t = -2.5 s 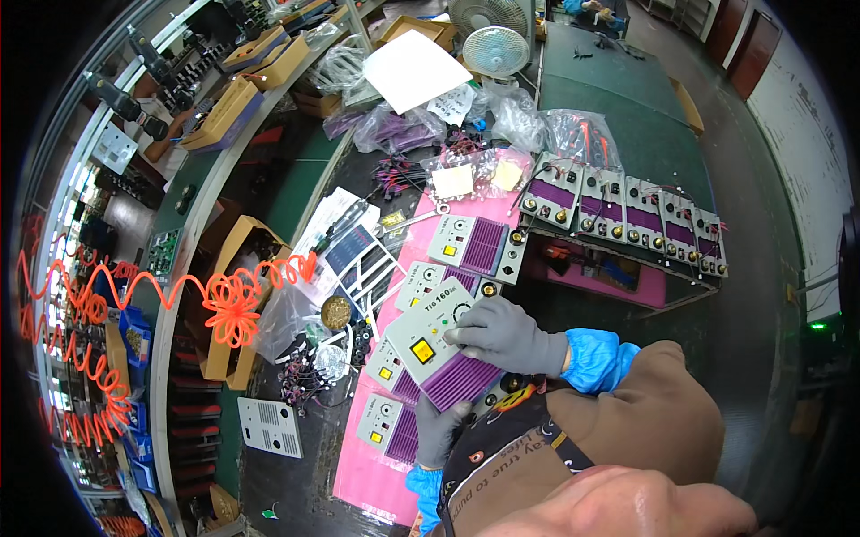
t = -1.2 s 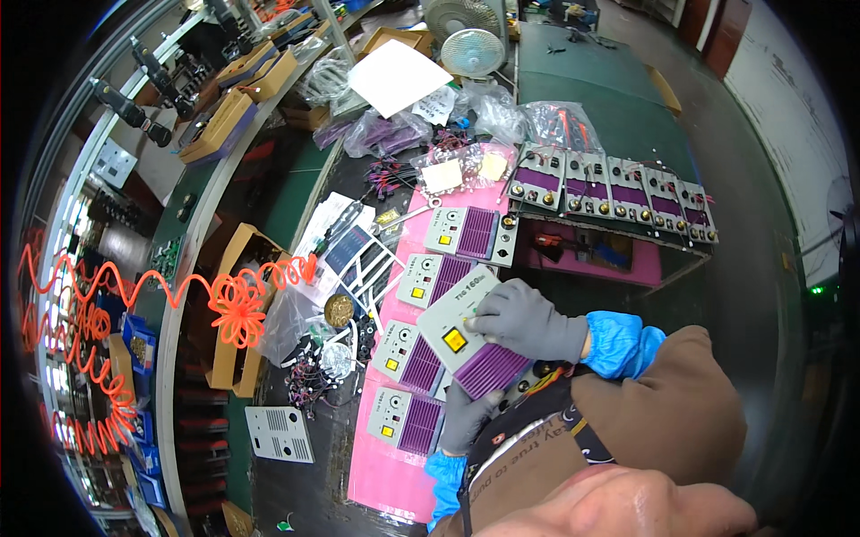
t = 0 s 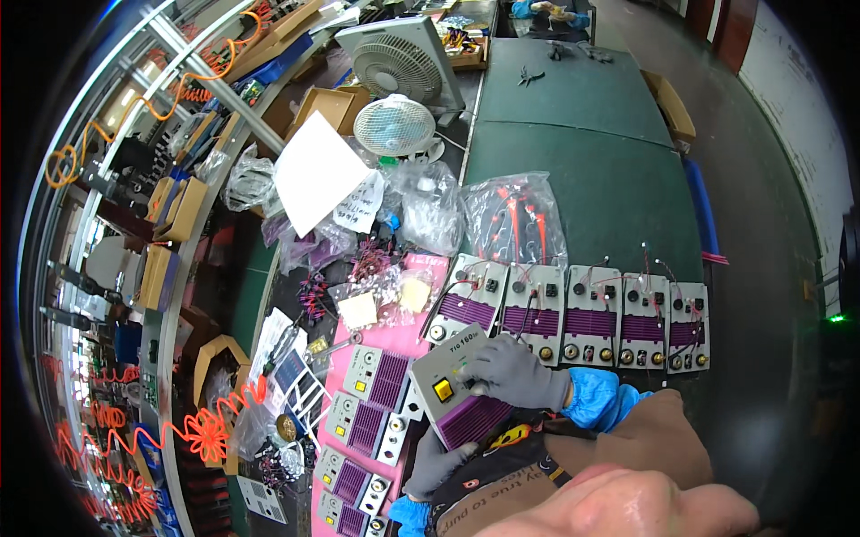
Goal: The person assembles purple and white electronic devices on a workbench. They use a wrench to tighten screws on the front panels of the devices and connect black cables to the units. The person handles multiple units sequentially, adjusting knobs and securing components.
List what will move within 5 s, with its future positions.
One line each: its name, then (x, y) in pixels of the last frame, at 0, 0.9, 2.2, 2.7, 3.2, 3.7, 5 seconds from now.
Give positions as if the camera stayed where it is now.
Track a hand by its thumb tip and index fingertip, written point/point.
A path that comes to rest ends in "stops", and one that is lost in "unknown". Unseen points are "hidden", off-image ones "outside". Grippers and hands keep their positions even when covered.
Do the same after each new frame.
grey and purple TIG 160 front panel: (464, 392) (486, 367) (497, 366) (563, 349) (574, 353) (565, 347) (549, 378)
left hand: (478, 446)/(463, 408) (496, 420)/(480, 385) (507, 420)/(494, 381) (559, 404)/(549, 377) (578, 405)/(576, 377) (575, 395)/(568, 381) (538, 440)/(550, 403)
right hand: (474, 394)/(465, 378) (496, 365)/(489, 343) (509, 362)/(507, 338) (571, 342)/(576, 320) (590, 349)/(592, 329) (603, 324)/(586, 311) (573, 362)/(575, 307)

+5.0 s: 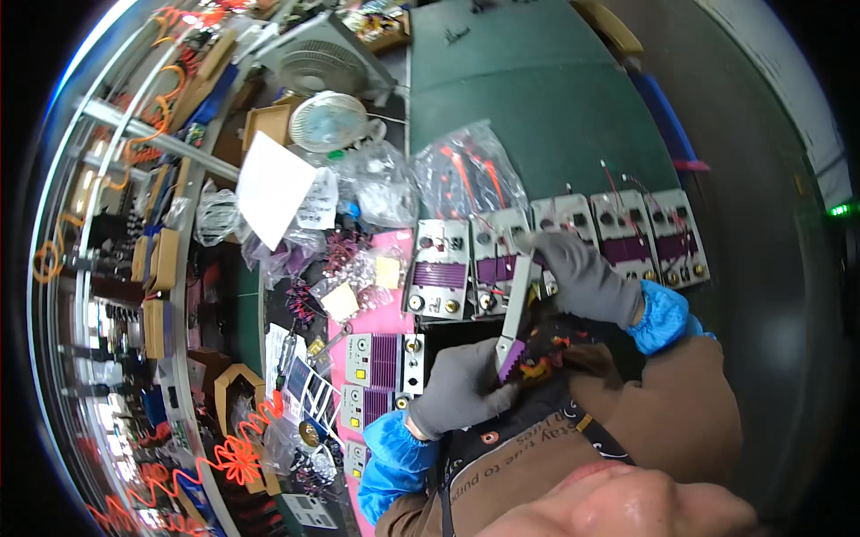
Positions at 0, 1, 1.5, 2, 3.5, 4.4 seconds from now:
grey and purple TIG 160 front panel: (515, 320) (449, 377) (410, 447) outside outside (326, 441)
left hand: (516, 388)/(520, 345) (464, 434)/(459, 396) (425, 492)/(416, 459) outside outside (325, 459)/(339, 459)
right hand: (543, 298)/(522, 239) (466, 370)/(432, 318) (394, 398)/(379, 376) (389, 444)/(385, 436) (369, 410)/(370, 406) (300, 317)/(300, 315)

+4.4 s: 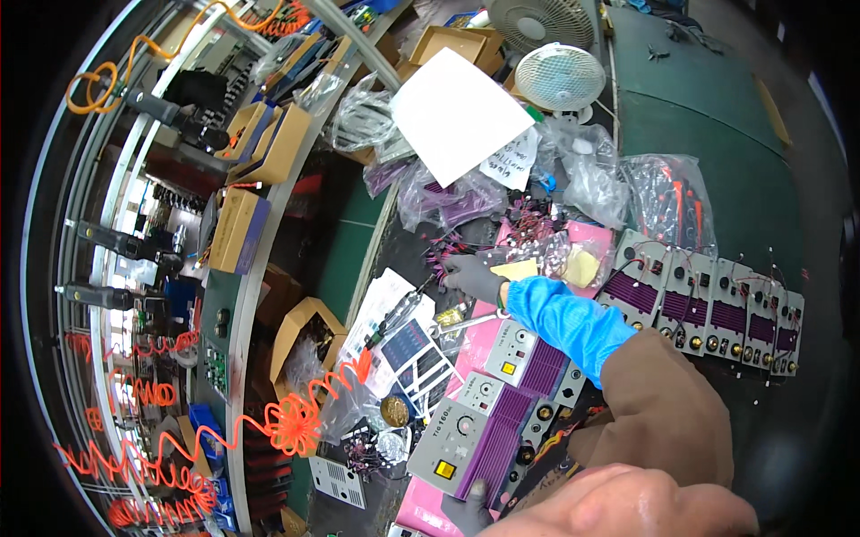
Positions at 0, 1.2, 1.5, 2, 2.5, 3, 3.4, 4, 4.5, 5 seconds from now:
grey and purple TIG 160 front panel: (473, 450) (553, 462) (550, 470) (554, 472) (561, 462) (560, 456) (554, 457) (562, 452) stops
black cable with red and purple end: hidden (655, 481) (630, 476) (625, 463) (636, 441) (634, 428) (621, 417) (604, 442) (573, 446) (578, 445)
left hand: (480, 477)/(474, 471) (546, 493)/(546, 460) (545, 499)/(545, 465) (551, 504)/(549, 456) (549, 502)/(561, 451) (545, 493)/(554, 444) (542, 495)/(549, 445) (550, 488)/(556, 445) (554, 490)/(562, 451) (562, 489)/(567, 442)
right hand: (449, 279)/(446, 275) (628, 480)/(630, 469) (580, 479)/(579, 465) (564, 473)/(563, 462) (572, 463)/(569, 453) (648, 425)/(657, 392) (672, 416)/(684, 372) (625, 458)/(636, 428) (574, 464)/(573, 447) (584, 455)/(588, 437)

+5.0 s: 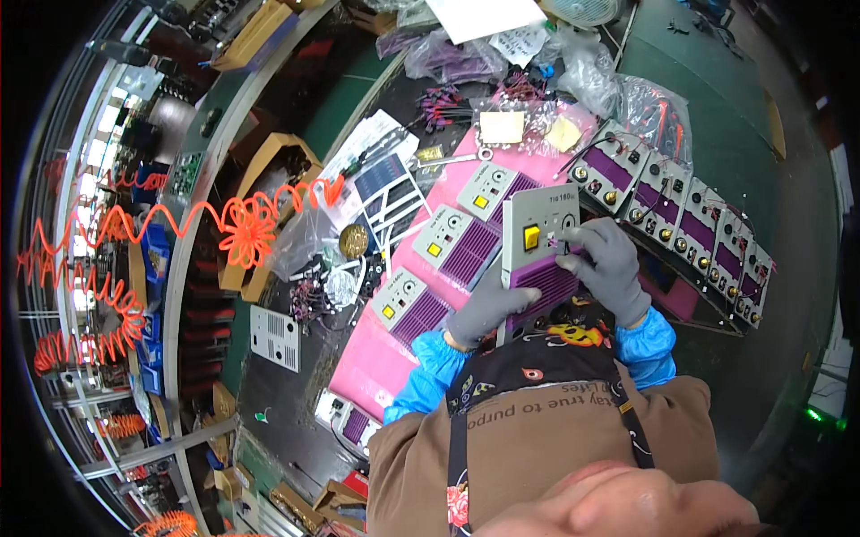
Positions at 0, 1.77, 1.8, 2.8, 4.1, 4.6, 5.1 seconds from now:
grey and purple TIG 160 front panel: (542, 255) (543, 255) (543, 256) (541, 261) (536, 259) (515, 244) (492, 260)
left hand: (538, 295)/(542, 250) (534, 305)/(537, 263) (534, 306)/(538, 264) (535, 307)/(538, 261) (528, 299)/(537, 260) (490, 263)/(504, 235) (478, 278)/(480, 254)
right hand: (562, 261)/(568, 233) (557, 261)/(540, 187) (558, 262)/(540, 189) (555, 258)/(552, 197) (546, 250)/(545, 203) (568, 212)/(569, 185) (540, 239)/(529, 231)

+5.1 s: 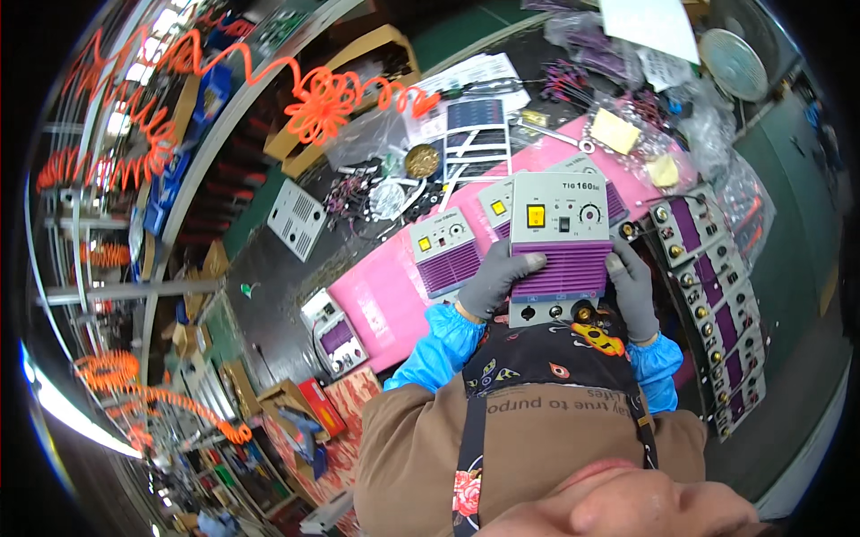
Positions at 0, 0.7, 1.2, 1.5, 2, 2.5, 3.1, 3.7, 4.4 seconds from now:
grey and purple TIG 160 front panel: (559, 248) (421, 287) (402, 279) (419, 258) (423, 249) (433, 247) (436, 254) (443, 248) (453, 247)
left hand: (541, 259)/(551, 237) (396, 312)/(398, 286) (379, 304)/(380, 286) (397, 264)/(401, 250) (407, 255)/(412, 239) (415, 263)/(419, 242) (419, 281)/(418, 259) (424, 272)/(424, 250) (434, 262)/(437, 240)
right hand: (611, 254)/(602, 240) (547, 158)/(545, 148) (544, 128)/(539, 117) (540, 141)/(534, 130) (536, 121)/(534, 111) (533, 125)/(537, 122) (533, 118)/(538, 114) (536, 153)/(528, 150) (529, 152)/(534, 147)

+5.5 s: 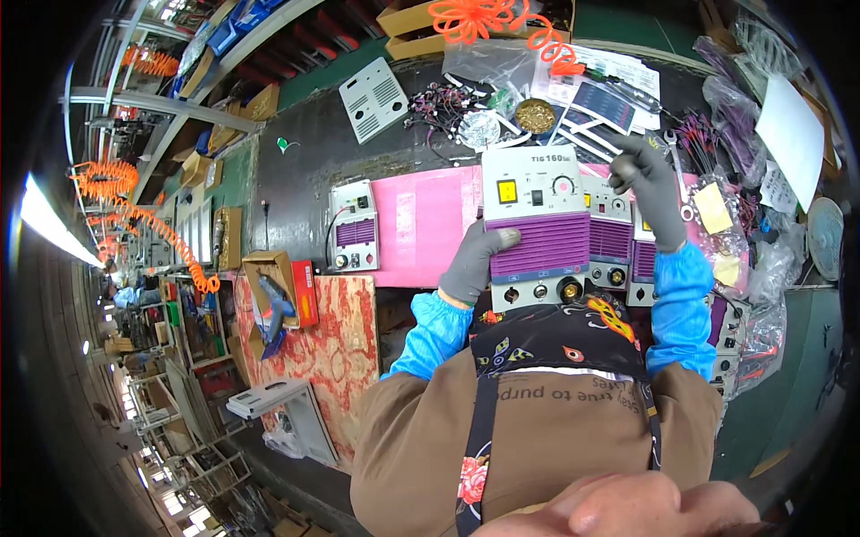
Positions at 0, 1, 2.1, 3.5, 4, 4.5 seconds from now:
silver combination wrench: (679, 173) (679, 173) (679, 170) (550, 193) (574, 173) (642, 142)
left hand: (514, 234)/(524, 218) (541, 240)/(549, 222) (505, 228)/(516, 207) (511, 232)/(525, 215) stops
right hand: (619, 162)/(611, 148) (572, 190)/(559, 167) (688, 193)/(687, 190) (599, 230)/(584, 204) (608, 221)/(601, 189) (660, 188)/(663, 163)

